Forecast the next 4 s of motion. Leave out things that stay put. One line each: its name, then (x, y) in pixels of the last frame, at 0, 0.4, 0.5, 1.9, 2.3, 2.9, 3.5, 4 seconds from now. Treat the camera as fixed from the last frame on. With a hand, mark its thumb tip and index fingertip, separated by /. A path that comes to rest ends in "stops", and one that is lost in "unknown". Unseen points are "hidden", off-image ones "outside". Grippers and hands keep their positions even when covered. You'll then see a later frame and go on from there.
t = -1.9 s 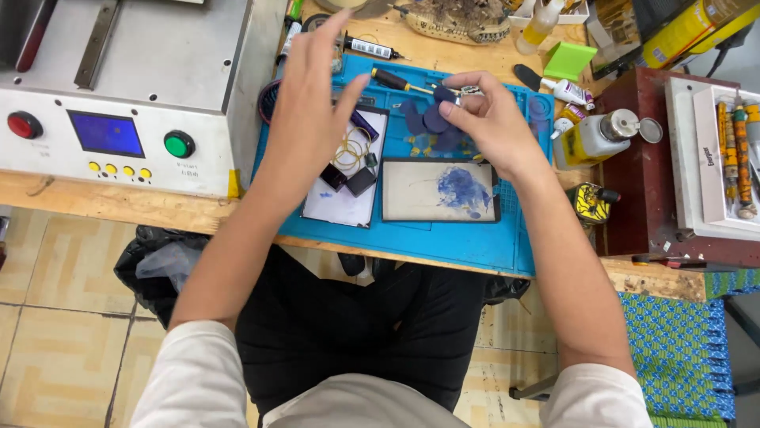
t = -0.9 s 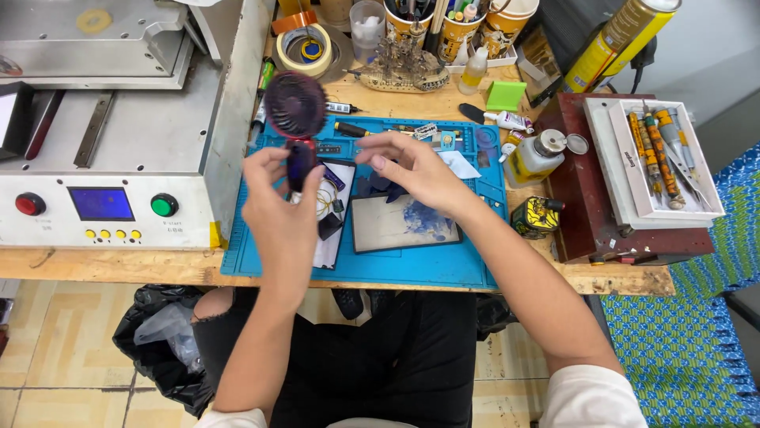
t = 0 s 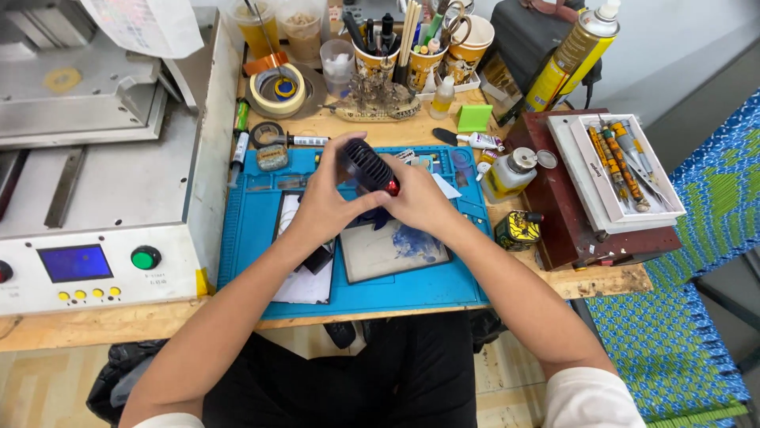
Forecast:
navy and red handheld fan: (375, 172) (363, 178) (360, 169) (362, 176) (347, 167) (387, 161) (375, 188) (372, 194)
left hand: (390, 196)/(361, 130) (385, 199)/(358, 133) (381, 189)/(348, 128) (358, 170)/(356, 128) (329, 144)/(337, 131) (325, 185)/(315, 187) (316, 226)/(313, 217) (319, 217)/(316, 212)
right hand: (375, 193)/(374, 174) (377, 194)/(380, 173) (369, 186)/(378, 161) (373, 192)/(376, 172) (366, 184)/(371, 152) (406, 132)/(395, 128) (381, 155)/(367, 157) (373, 169)/(360, 168)

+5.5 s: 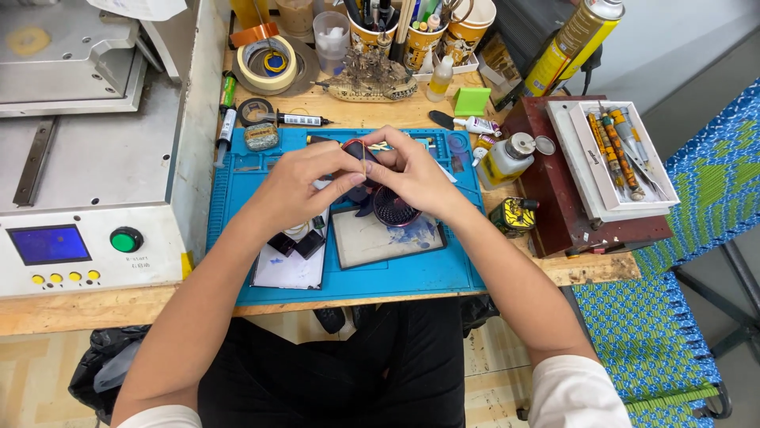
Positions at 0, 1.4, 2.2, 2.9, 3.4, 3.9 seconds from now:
navy and red handheld fan: (380, 184) (380, 185) (381, 177) (378, 184) (385, 168) (385, 162)
yellow rubber band: (361, 163) (362, 150) (362, 142) (358, 149) (362, 138) (366, 141)
left hand: (360, 170)/(364, 174) (355, 164)/(367, 156) (349, 152)/(345, 133) (352, 161)/(345, 140) (348, 156)/(345, 145) (348, 167)/(350, 167)
right hand: (368, 165)/(362, 145) (368, 168)/(359, 142) (369, 153)/(362, 134) (362, 162)/(353, 141) (374, 144)/(370, 124) (374, 141)/(374, 113)

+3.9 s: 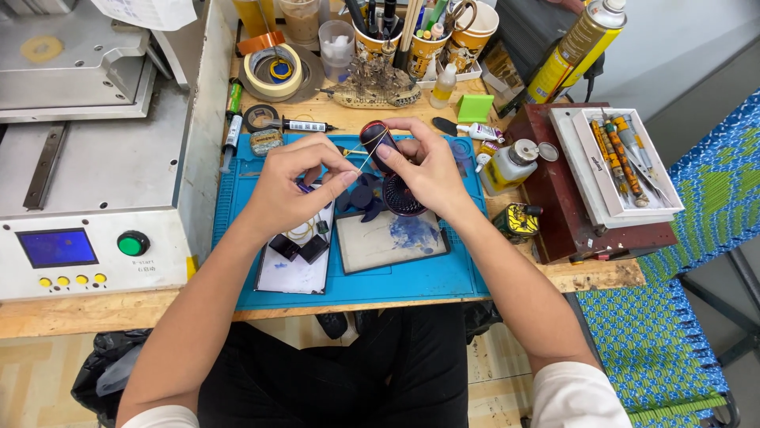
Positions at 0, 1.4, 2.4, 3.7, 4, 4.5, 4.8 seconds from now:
navy and red handheld fan: (391, 170) (390, 180) (389, 188) (385, 188) (388, 188) (388, 190) (399, 172)
yellow rubber band: (372, 149) (372, 145) (365, 156) (362, 153) (362, 153) (359, 160) (378, 135)
left hand: (355, 174)/(357, 175) (342, 154)/(333, 131) (351, 160)/(356, 140) (353, 164)/(352, 139) (353, 164)/(351, 139) (346, 172)/(343, 146) (300, 212)/(295, 205)
right hand: (380, 149)/(380, 122) (382, 156)/(376, 137) (374, 168)/(368, 148) (372, 173)/(369, 147) (371, 165)/(365, 143) (373, 173)/(365, 147) (393, 149)/(386, 131)

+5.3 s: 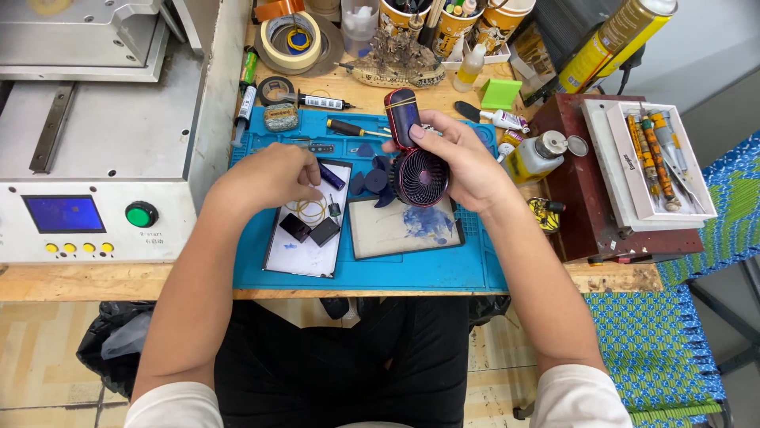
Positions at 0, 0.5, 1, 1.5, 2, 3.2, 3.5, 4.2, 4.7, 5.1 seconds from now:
navy and red handheld fan: (412, 149) (411, 157) (405, 164) (393, 187) (400, 181) (411, 207) (401, 213) (431, 142) (437, 136) (405, 218)
yellow rubber band: (401, 102) (391, 114) (382, 127) (363, 162) (369, 154) (379, 185) (363, 198) (411, 100) (422, 90) (368, 206)
yellow rubber band: hidden hidden (309, 190) (366, 136) (369, 140) (361, 169) (371, 193) (396, 121) (404, 114) (373, 198)
left hand: (315, 197)/(311, 188) (316, 204)/(314, 196) (314, 192)/(315, 188) (357, 138)/(360, 130) (358, 138)/(359, 134) (363, 133)/(345, 166) (368, 140)/(388, 172) (363, 135)/(369, 139) (361, 140)/(359, 141) (366, 134)/(366, 172)
right hand: (410, 134)/(396, 123) (402, 142)/(393, 132) (396, 153)/(386, 140) (378, 190)/(371, 143) (384, 174)/(375, 149) (403, 200)/(385, 190) (383, 214)/(372, 199) (420, 120)/(419, 96) (435, 112)/(429, 95) (396, 212)/(379, 197)

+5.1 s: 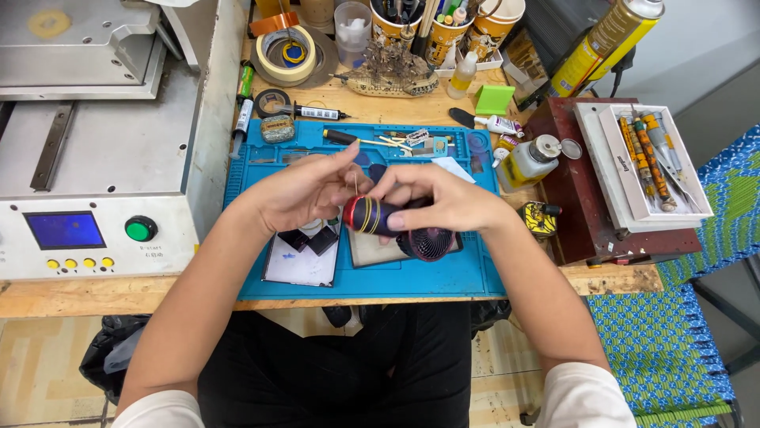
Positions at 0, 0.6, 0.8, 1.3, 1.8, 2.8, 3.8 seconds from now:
navy and red handheld fan: (400, 225) (399, 188) (396, 183) (401, 167) (404, 166) (399, 175) (391, 177)
yellow rubber band: (363, 214) (365, 169) (365, 156) (379, 130) (381, 129) (372, 140) (365, 145)
yellow rubber band: (368, 207) (369, 164) (373, 161) (385, 139) (387, 139) (379, 149) (373, 149)
left hand: (360, 144)/(361, 181) (376, 176)/(387, 162) (377, 177)/(388, 142) (376, 164)/(364, 127) (372, 153)/(362, 124) (366, 158)/(368, 124) (364, 159)/(362, 129)
right hand: (391, 220)/(374, 205) (386, 175)/(379, 155) (387, 175)/(383, 150) (389, 154)/(386, 126) (393, 153)/(389, 129) (388, 164)/(396, 136) (382, 168)/(390, 141)

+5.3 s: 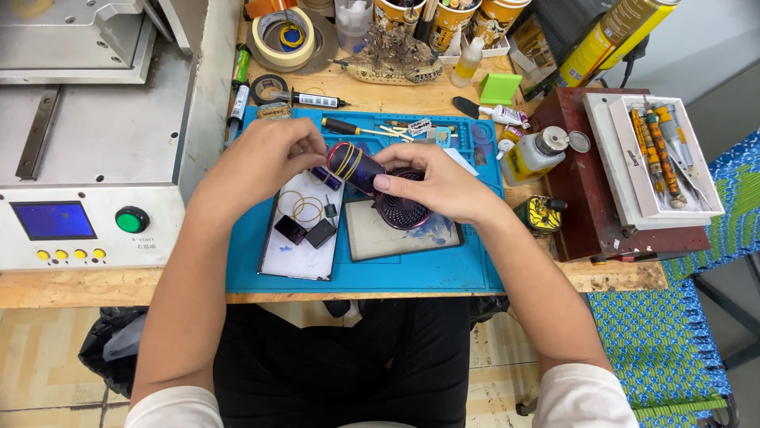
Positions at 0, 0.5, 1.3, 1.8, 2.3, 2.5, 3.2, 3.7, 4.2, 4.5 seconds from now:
navy and red handheld fan: (380, 185) (381, 195) (387, 195) (419, 138) (400, 199) (383, 227) (403, 160) (427, 132) (429, 130) (434, 134)
yellow rubber band: (344, 159) (343, 177) (346, 179) (395, 96) (359, 183) (341, 220) (377, 145) (402, 92) (407, 89) (414, 91)
yellow rubber band: (353, 165) (353, 182) (356, 183) (401, 106) (368, 187) (351, 222) (384, 152) (407, 102) (413, 99) (419, 104)
yellow rubber band: hidden (365, 146) (358, 148) (385, 139) (379, 190) (363, 216) (383, 143) (412, 111) (418, 110) (424, 116)
left hand: (320, 162)/(320, 153) (356, 140)/(359, 137) (343, 127)/(335, 110) (365, 155)/(356, 128) (355, 138)/(344, 183) (357, 143)/(360, 188) (373, 181)/(390, 145) (356, 156)/(365, 152) (366, 179)/(371, 175) (365, 159)/(364, 151)
right hand: (374, 182)/(362, 167) (377, 192)/(371, 148) (378, 191)/(368, 171) (414, 123)/(413, 109) (393, 192)/(377, 182) (376, 222)/(362, 208) (398, 158)/(392, 132) (420, 122)/(423, 97) (427, 116)/(429, 101) (443, 116)/(425, 114)

